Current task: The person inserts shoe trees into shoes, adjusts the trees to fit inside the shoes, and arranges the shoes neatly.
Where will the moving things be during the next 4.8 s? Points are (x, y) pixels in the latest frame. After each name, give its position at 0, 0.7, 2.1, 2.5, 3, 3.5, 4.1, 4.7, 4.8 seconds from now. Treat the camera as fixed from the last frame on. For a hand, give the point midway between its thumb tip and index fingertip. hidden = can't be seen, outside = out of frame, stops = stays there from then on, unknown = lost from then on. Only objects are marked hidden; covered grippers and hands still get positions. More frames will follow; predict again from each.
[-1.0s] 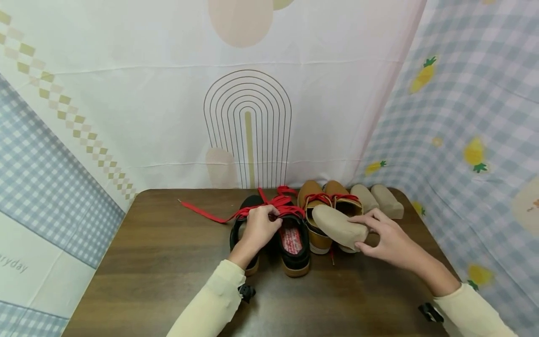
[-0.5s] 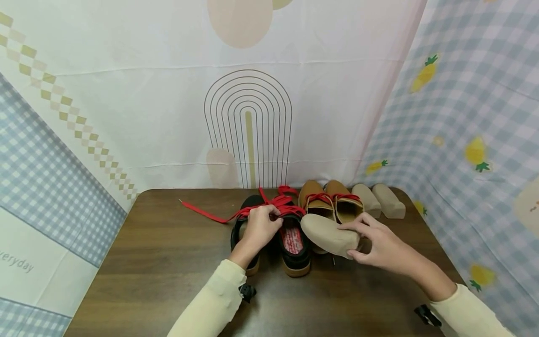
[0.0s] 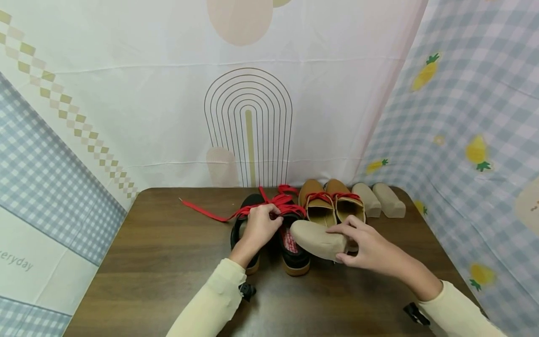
beige foam shoe tree: (318, 241) (309, 242) (298, 237) (297, 236) (298, 237) (297, 236) stops
right hand: (332, 243) (319, 246) (302, 243) (299, 240) (300, 241) (297, 235) (294, 231) stops

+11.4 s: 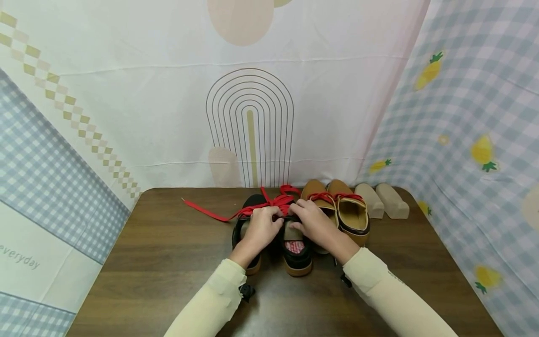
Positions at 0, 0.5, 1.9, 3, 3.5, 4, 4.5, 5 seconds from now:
beige foam shoe tree: (293, 231) (292, 232) (292, 231) (282, 230) (279, 229) (269, 224) (254, 217) (243, 213)
black sneaker with red laces: (244, 232) (244, 232) (250, 234) (251, 234) (249, 232) (241, 228) (227, 223) (216, 219)
black sneaker with red laces: (295, 237) (295, 237) (292, 235) (281, 235) (278, 233) (269, 228) (254, 222) (243, 218)
left hand: (285, 218) (286, 218) (239, 230) (242, 231) (240, 231) (231, 227) (216, 222) (205, 217)
right hand: (292, 221) (291, 221) (309, 237) (295, 234) (292, 233) (283, 227) (268, 221) (256, 215)

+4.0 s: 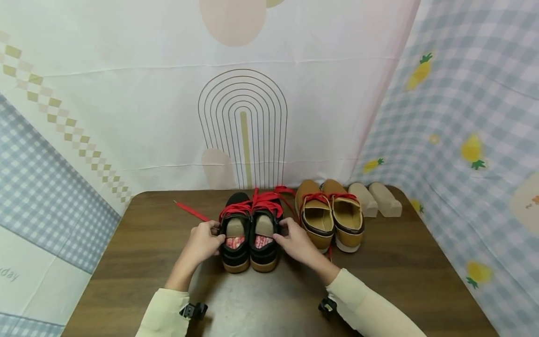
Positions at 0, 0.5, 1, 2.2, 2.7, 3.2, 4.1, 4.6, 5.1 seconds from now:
beige foam shoe tree: (264, 226) (249, 219) (237, 215) (232, 213) stops
black sneaker with red laces: (236, 230) (221, 226) (210, 222) (205, 219) stops
black sneaker with red laces: (264, 230) (250, 225) (238, 220) (233, 218) stops
left hand: (226, 230) (210, 225) (199, 220) (193, 214) (194, 207) (210, 198) (258, 207) (273, 215) (281, 215)
right hand: (278, 229) (263, 222) (251, 217) (246, 213) (252, 211) (279, 213) (331, 214) stops

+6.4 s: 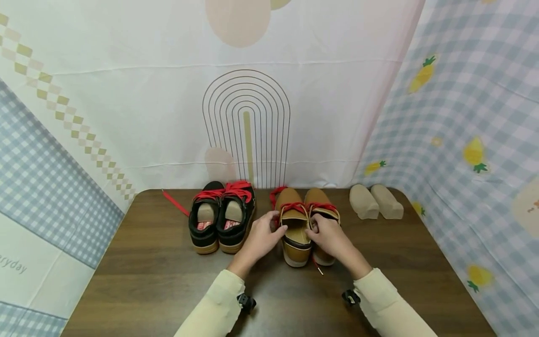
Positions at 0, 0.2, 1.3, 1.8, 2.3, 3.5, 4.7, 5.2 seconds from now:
left hand: (285, 218) (282, 218) (276, 218) (278, 215) (281, 211) (283, 207) (280, 210) (279, 210)
right hand: (310, 227) (306, 227) (335, 213) (367, 204) (369, 201) (373, 204) stops

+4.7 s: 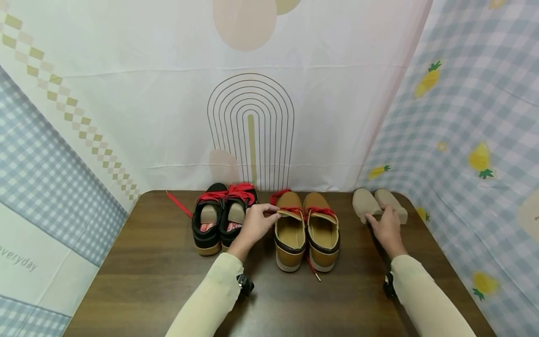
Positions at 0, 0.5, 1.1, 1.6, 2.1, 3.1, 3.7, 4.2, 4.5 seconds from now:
beige foam shoe tree: (366, 205) (366, 207) (369, 209) (366, 209) (362, 209) (345, 214) (334, 221) (320, 233) (314, 238)
right hand: (376, 211) (376, 212) (380, 213) (379, 215) (378, 213) (363, 218) (353, 224) (337, 234) (330, 238)

